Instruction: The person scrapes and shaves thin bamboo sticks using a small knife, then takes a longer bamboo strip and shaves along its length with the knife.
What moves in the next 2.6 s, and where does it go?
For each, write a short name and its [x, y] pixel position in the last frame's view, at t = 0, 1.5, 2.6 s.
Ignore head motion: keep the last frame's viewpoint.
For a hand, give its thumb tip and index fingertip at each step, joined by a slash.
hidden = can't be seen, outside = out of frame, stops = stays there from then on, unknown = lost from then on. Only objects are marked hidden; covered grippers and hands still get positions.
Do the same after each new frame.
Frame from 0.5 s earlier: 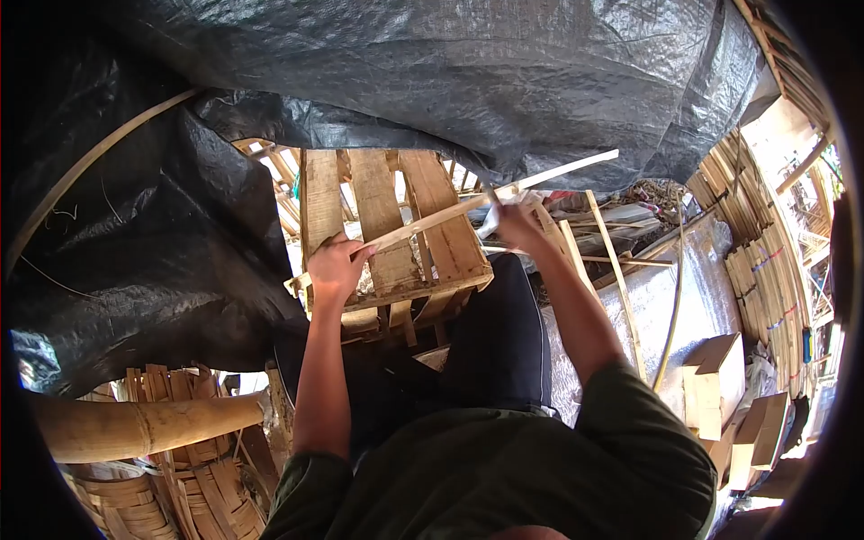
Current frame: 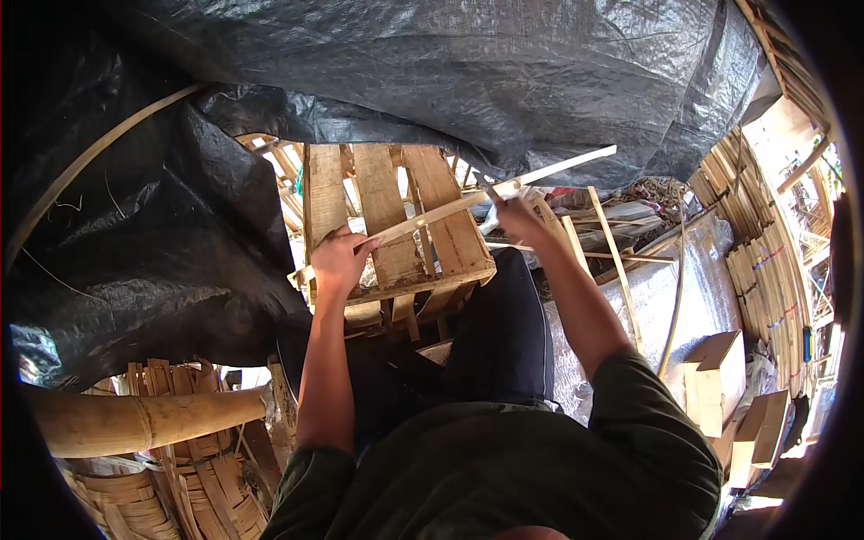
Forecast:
long pale bamboo strip: [452, 208] [452, 207] [444, 224]
small knife with pink handle: [494, 197] [534, 249] [444, 204]
left hand: [379, 241]/[369, 242] [378, 243]/[366, 242] [338, 277]/[327, 274]
right hand: [497, 197]/[496, 211] [545, 248]/[527, 252] [456, 215]/[456, 212]

